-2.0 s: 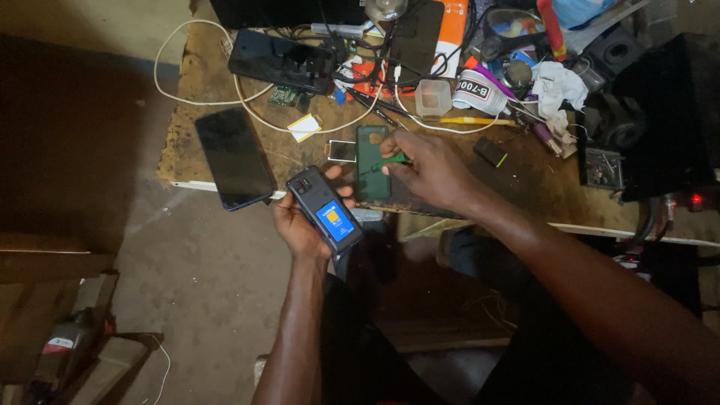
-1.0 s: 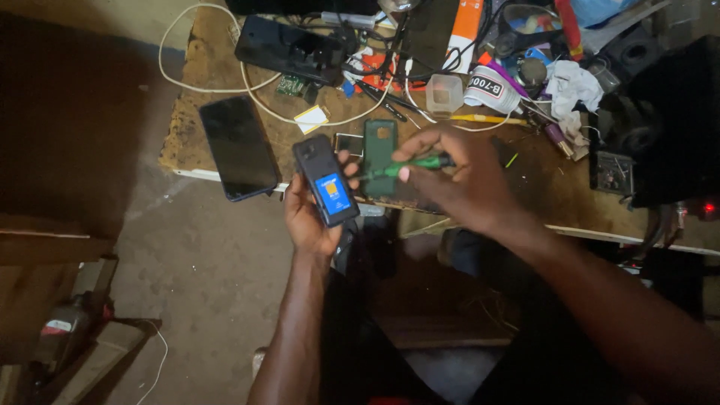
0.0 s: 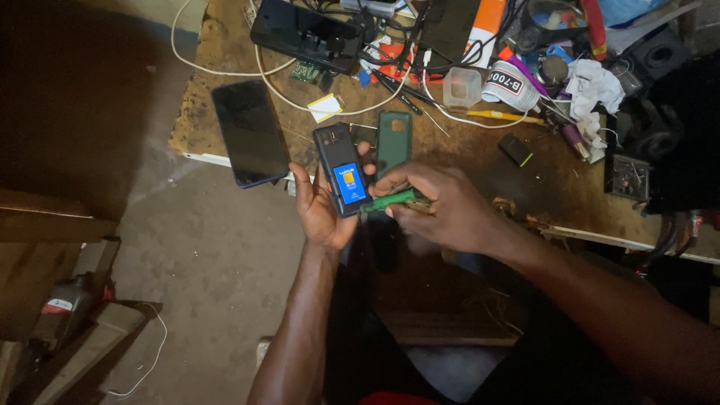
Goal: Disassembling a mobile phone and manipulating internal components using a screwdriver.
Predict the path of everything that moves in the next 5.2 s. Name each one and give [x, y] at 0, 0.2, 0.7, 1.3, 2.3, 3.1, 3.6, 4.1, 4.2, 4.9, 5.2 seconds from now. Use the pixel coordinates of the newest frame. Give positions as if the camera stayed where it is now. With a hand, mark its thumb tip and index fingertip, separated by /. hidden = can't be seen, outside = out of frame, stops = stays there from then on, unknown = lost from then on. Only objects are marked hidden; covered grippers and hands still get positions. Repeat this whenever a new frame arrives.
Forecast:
black feature phone with blue label: [342, 170] [342, 170] [342, 170] [340, 171] [336, 173] [334, 173] [323, 168] [322, 156] stops
green screwdriver: [389, 201] [388, 204] [384, 211] [387, 208] [372, 216] [370, 218] [427, 150] [419, 152] [418, 152] [429, 144] [422, 162]
left hand: [291, 165]/[339, 144] [291, 165]/[337, 143] [290, 168]/[338, 147] [290, 171]/[339, 153] [285, 168]/[350, 156] [301, 166]/[348, 159] [300, 165]/[337, 149] [338, 170]/[319, 144] [339, 169]/[320, 142] [347, 167]/[326, 153] [340, 166]/[329, 157]
right hand: [385, 207]/[377, 182] [386, 214]/[377, 189] [373, 218]/[370, 198] [366, 215]/[371, 190] [365, 225]/[366, 206] [360, 222]/[363, 203] [423, 156]/[423, 133] [420, 158]/[417, 140] [420, 158]/[416, 139] [426, 145]/[426, 125] [416, 167]/[417, 141]

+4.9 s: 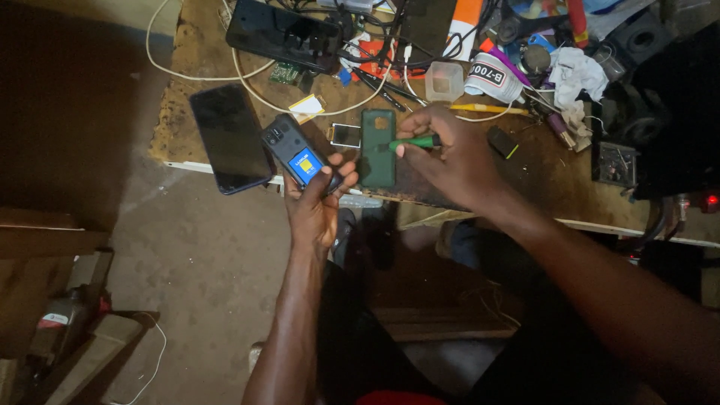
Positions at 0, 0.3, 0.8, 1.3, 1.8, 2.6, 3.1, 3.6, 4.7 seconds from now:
green screwdriver: [408, 143] [401, 162] [393, 165] [394, 165] [386, 185] [371, 192] [368, 193] [367, 193] [358, 189]
right hand: [405, 144]/[404, 124] [396, 166]/[395, 141] [385, 173]/[387, 145] [389, 172]/[388, 146] [384, 187]/[371, 176] [373, 201]/[354, 194] [374, 199]/[355, 197] [373, 196]/[353, 194] [356, 195]/[346, 179]

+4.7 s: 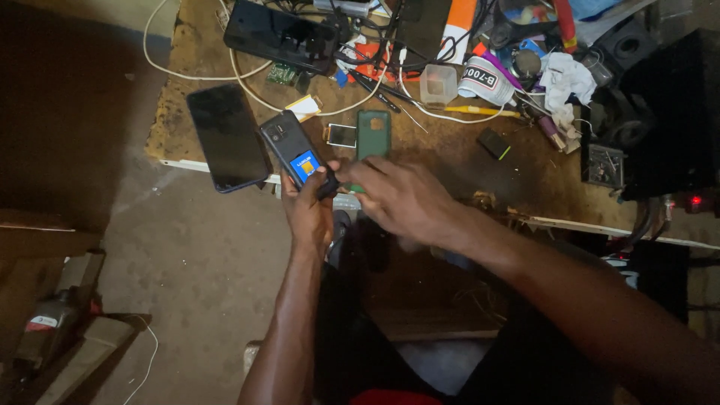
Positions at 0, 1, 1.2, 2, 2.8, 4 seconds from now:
green screwdriver: [356, 187] [353, 185] [351, 186] [357, 179] [359, 183] [405, 145]
left hand: [324, 167]/[305, 156] [324, 168]/[306, 157] [320, 170]/[304, 158] [319, 169]/[304, 162] [318, 168]/[305, 161] [307, 161]/[311, 159]
right hand: [353, 192]/[343, 177] [349, 183]/[346, 167] [345, 190]/[334, 174] [343, 188]/[345, 170] [340, 189]/[341, 171] [394, 151]/[393, 135]

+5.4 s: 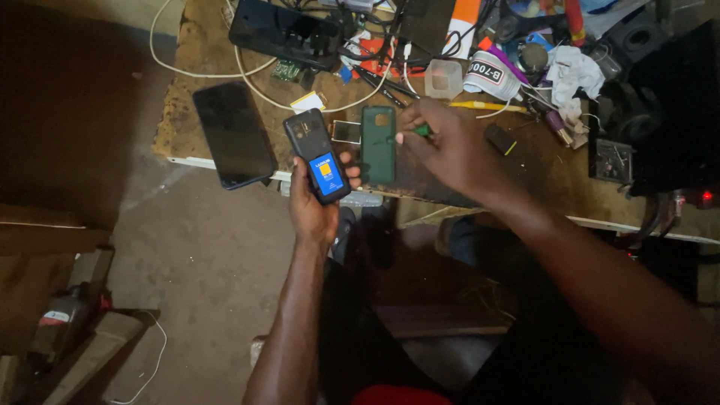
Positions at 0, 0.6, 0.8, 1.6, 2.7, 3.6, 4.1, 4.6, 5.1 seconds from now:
black feature phone with blue label: [316, 156] [327, 159] [330, 159] [335, 160] [341, 162] [340, 164] [338, 164] [338, 164] [319, 161]
green screwdriver: [416, 132] [389, 155] [381, 157] [380, 163] [384, 173] [375, 169] [366, 173] [361, 174] [416, 134]
left hand: [296, 159]/[332, 152] [301, 162]/[338, 149] [307, 162]/[344, 150] [311, 163]/[346, 152] [300, 177]/[344, 154] [293, 172]/[342, 147] [298, 175]/[339, 159] [296, 175]/[338, 155] [299, 166]/[334, 158]
right hand: [405, 134]/[400, 119] [376, 161]/[377, 135] [373, 165]/[374, 137] [371, 172]/[370, 145] [360, 174]/[368, 164] [357, 173]/[357, 153] [354, 181]/[354, 163] [352, 180]/[350, 159] [409, 140]/[408, 121]

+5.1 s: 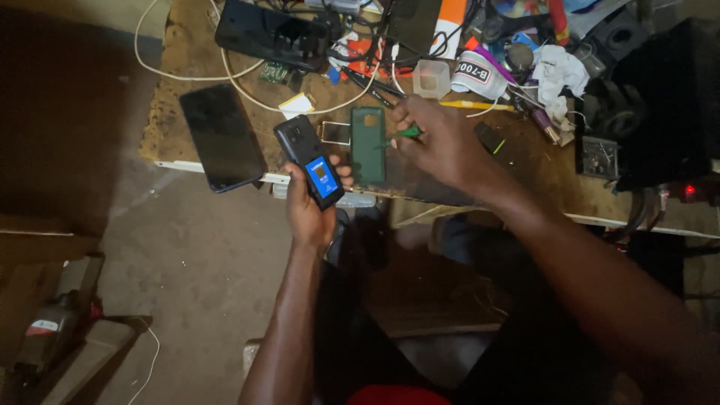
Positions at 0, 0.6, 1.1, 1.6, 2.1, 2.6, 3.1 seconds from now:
green screwdriver: [405, 134] [397, 139] [384, 148] [380, 152] [377, 155] [374, 166] [366, 173]
left hand: [289, 168]/[324, 158] [291, 165]/[328, 158] [299, 162]/[323, 155] [304, 166]/[327, 150] [305, 167]/[329, 151] [321, 176]/[324, 163] [337, 174]/[328, 168]
right hand: [398, 140]/[397, 121] [395, 147]/[389, 125] [379, 156]/[383, 134] [371, 158]/[376, 134] [369, 160]/[373, 136] [367, 175]/[364, 154] [357, 178]/[353, 158]

